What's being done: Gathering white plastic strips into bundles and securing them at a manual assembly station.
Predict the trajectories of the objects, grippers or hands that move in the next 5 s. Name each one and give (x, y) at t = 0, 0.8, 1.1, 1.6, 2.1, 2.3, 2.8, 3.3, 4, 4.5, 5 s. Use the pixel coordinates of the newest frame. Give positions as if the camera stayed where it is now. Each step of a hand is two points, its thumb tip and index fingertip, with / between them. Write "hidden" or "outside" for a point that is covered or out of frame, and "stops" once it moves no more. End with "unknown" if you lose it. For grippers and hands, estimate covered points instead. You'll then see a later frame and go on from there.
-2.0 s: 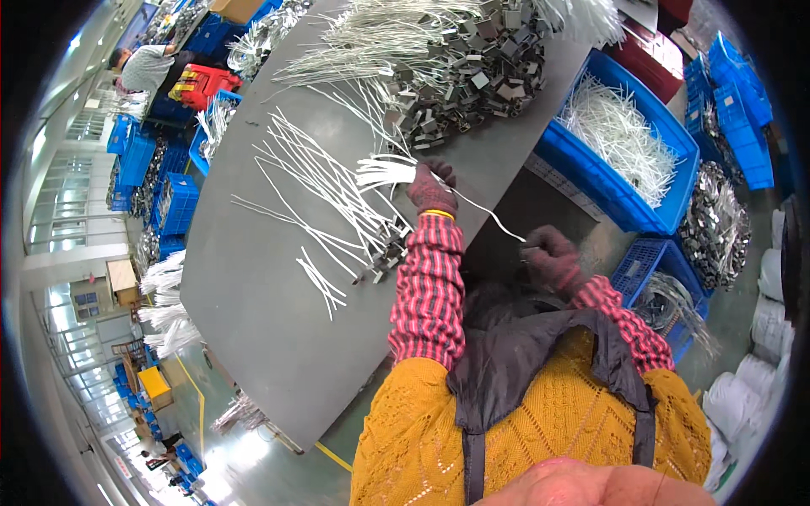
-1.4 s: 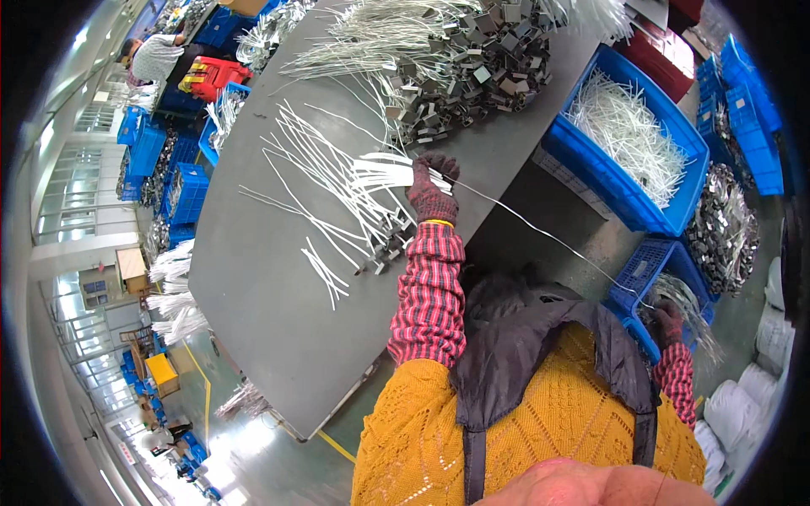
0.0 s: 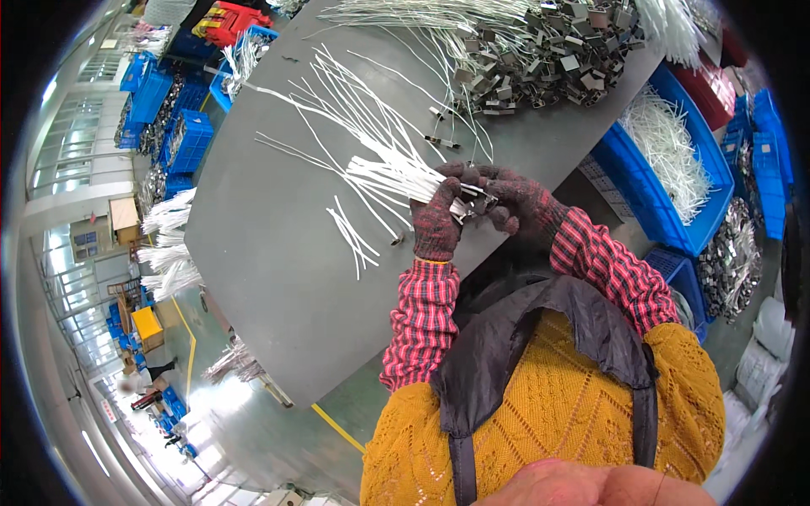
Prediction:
bunch of short white plastic sleeves: (399, 181) (361, 194) (422, 257) (468, 177) (470, 166) (456, 164) (383, 185) (352, 202) (360, 198) (402, 174) (391, 197)
long wire with metal clip: (424, 92) (424, 92) (430, 96) (479, 150) (550, 209) (544, 206) (507, 210) (464, 209) (471, 207) (350, 141) hidden
long wire with metal clip: hidden hidden hidden hidden hidden hidden hidden hidden hidden (440, 90) (459, 93)
left hand: (453, 178)/(456, 169) (393, 191)/(401, 194) (455, 266)/(462, 260) (503, 181)/(507, 184) (498, 155)/(509, 154) (489, 151)/(497, 151) (412, 163)/(422, 160) (376, 181)/(385, 173) (392, 177)/(402, 172) (450, 183)/(455, 185) (425, 194)/(437, 192)
right hand: (487, 183)/(469, 176) (488, 179)/(483, 156) (499, 218)/(488, 198) (536, 253)/(530, 239) (666, 331)/(665, 323) (666, 325)/(666, 318) (648, 285)/(645, 276) (615, 256)/(611, 248) (619, 258)/(613, 249) (472, 201)/(472, 165) (501, 199)/(498, 185)

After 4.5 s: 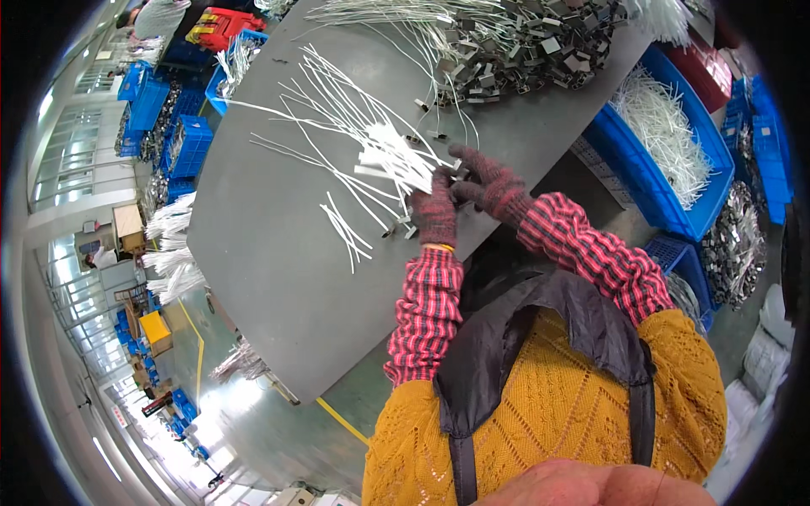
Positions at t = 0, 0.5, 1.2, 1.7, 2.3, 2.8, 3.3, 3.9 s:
bunch of short white plastic sleeves: (399, 162) (387, 185) (489, 168) (459, 152) (420, 164) (421, 161) (374, 195) (467, 138)
long wire with metal clip: (434, 80) (454, 83) (538, 185) (541, 204) (527, 201) (392, 119) hidden hidden
long wire with metal clip: hidden hidden hidden hidden hidden (460, 72) (460, 65) (509, 141)
left hand: (447, 171)/(452, 173) (420, 181)/(433, 179) (523, 162)/(529, 168) (487, 142)/(499, 141) (449, 147)/(462, 144) (464, 169)/(468, 172) (401, 187)/(414, 186) (495, 135)/(500, 141)
right hand: (468, 187)/(467, 152) (499, 187)/(496, 174) (625, 281)/(624, 267) (675, 322)/(675, 313) (674, 298)/(673, 288) (484, 192)/(478, 161) (493, 176)/(484, 154) (567, 254)/(560, 241)

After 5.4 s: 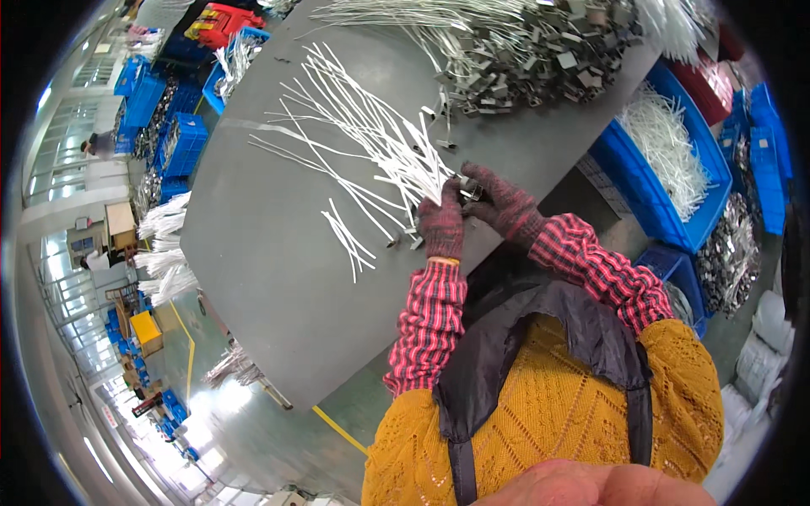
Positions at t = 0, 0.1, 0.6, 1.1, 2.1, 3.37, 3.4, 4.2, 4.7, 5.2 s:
bunch of short white plastic sleeves: (415, 168) (384, 191) (387, 171) (445, 168) (483, 189) (318, 259) stops
long wire with metal clip: hidden hidden (409, 96) (520, 202) (405, 148) hidden hidden hidden hidden hidden
bundle of long white-sleeved wires with clips: (370, 126) (370, 126) (370, 126) (370, 126) (370, 126) (370, 126) (370, 126) (369, 153) (367, 164) (369, 154)
left hand: (454, 184)/(457, 187) (419, 193)/(426, 199) (427, 182)/(432, 184) (471, 153)/(484, 155) (521, 196)/(532, 197) (329, 274)/(325, 286) (331, 270)/(323, 281) (408, 210)/(408, 208) (430, 207)/(419, 194) (382, 178)/(391, 178)
right hand: (474, 204)/(469, 168) (464, 184)/(457, 151) (477, 206)/(461, 191) (653, 301)/(650, 293) (569, 230)/(563, 196) (439, 140)/(438, 138) (455, 139)/(455, 136) (387, 195)/(411, 193) (392, 195)/(405, 192) (400, 204)/(405, 197)

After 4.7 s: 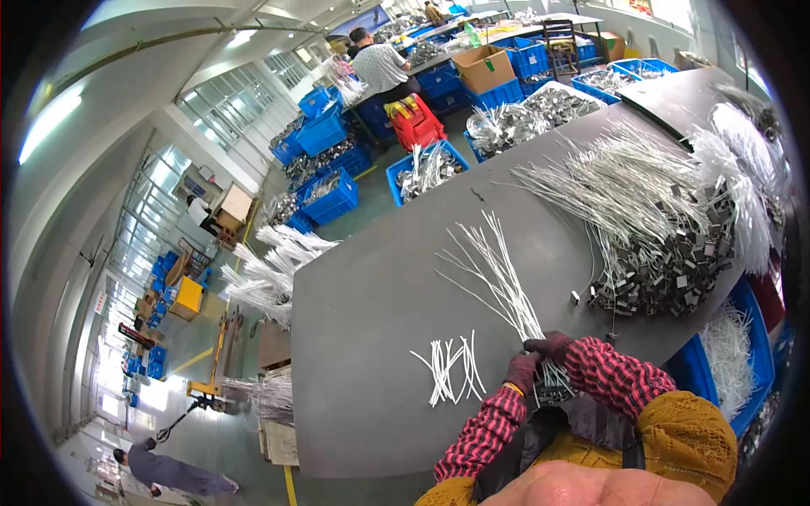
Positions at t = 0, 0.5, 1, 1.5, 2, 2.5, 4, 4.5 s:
bundle of long white-sleeved wires with clips: (520, 316) (531, 310) (511, 284) (535, 274) (548, 293) (558, 289) (513, 307) (525, 315)
left hand: (547, 370)/(543, 357) (534, 332)/(537, 335) (578, 280)/(497, 237) (606, 238)/(569, 222) (599, 252)/(593, 256) (596, 258)/(597, 260) (544, 278)/(538, 274) (544, 281)/(538, 282)
right hand: (528, 348)/(534, 351) (531, 358)/(533, 354) (561, 357)/(546, 305) (540, 332)/(521, 290) (553, 351)/(530, 326) (539, 340)/(526, 317) (578, 382)/(565, 358) (567, 380)/(561, 369)

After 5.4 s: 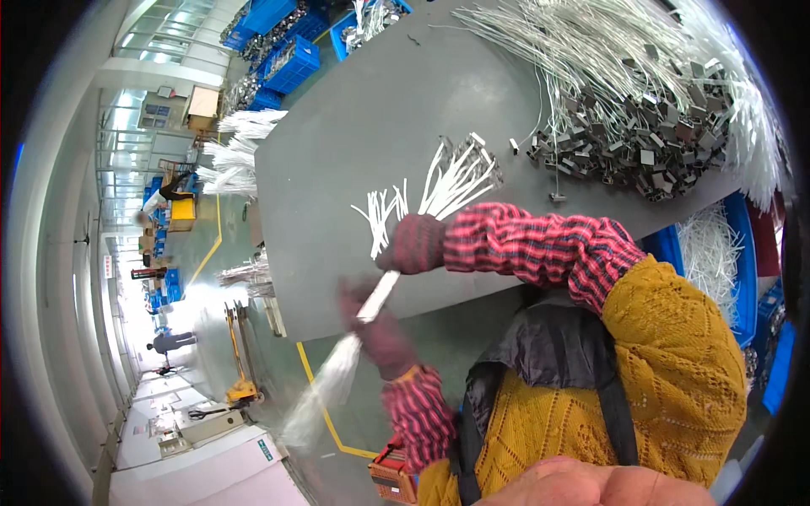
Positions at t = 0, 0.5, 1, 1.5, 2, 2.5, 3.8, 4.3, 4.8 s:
bundle of long white-sleeved wires with clips: (399, 262) (466, 264) (453, 267) (477, 273) (468, 275) (492, 277) (491, 270) (491, 255) (489, 254)
white plastic tie strip: hidden hidden hidden hidden (642, 259) (471, 299) (462, 292) (478, 277) (484, 284)
left hand: (387, 311)/(379, 297) (466, 323)/(468, 311) (472, 295)/(473, 290) (488, 302)/(494, 303) (474, 297)/(478, 302) (481, 294)/(500, 290) (497, 300)/(494, 293) (475, 286)/(471, 278) (475, 288)/(474, 279)
right hand: (408, 261)/(406, 257) (462, 291)/(464, 287) (659, 209)/(661, 198) (723, 176)/(727, 177) (647, 265)/(647, 262) (503, 297)/(501, 294) (517, 298)/(514, 294) (484, 288)/(477, 284) (483, 277)/(477, 277)

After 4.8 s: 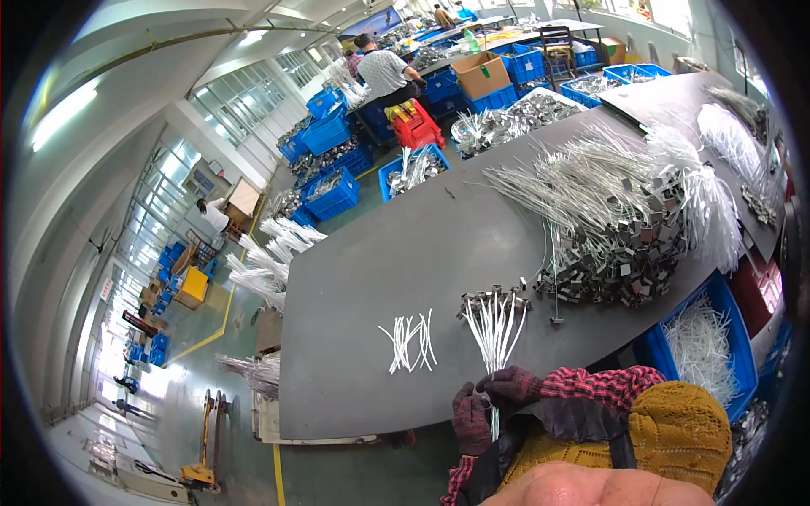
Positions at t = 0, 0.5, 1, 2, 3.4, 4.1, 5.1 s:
bundle of long white-sleeved wires with clips: (494, 369) (495, 367) (495, 364) (497, 371) (488, 373) (491, 371) (471, 388)
white plastic tie strip: (487, 395) (481, 391) (487, 406) (500, 398) (481, 387) (487, 387) (471, 399)
left hand: (479, 399)/(478, 392) (492, 398)/(487, 389) (489, 393)/(489, 383) (487, 396)/(488, 387) (470, 391)/(473, 389) (484, 392)/(487, 386) (458, 393)/(461, 391)
right hand: (487, 386)/(481, 388) (493, 407)/(482, 393) (501, 400)/(486, 387) (504, 399)/(498, 396) (489, 398)/(484, 395) (496, 389)/(486, 379) (489, 398)/(482, 389)

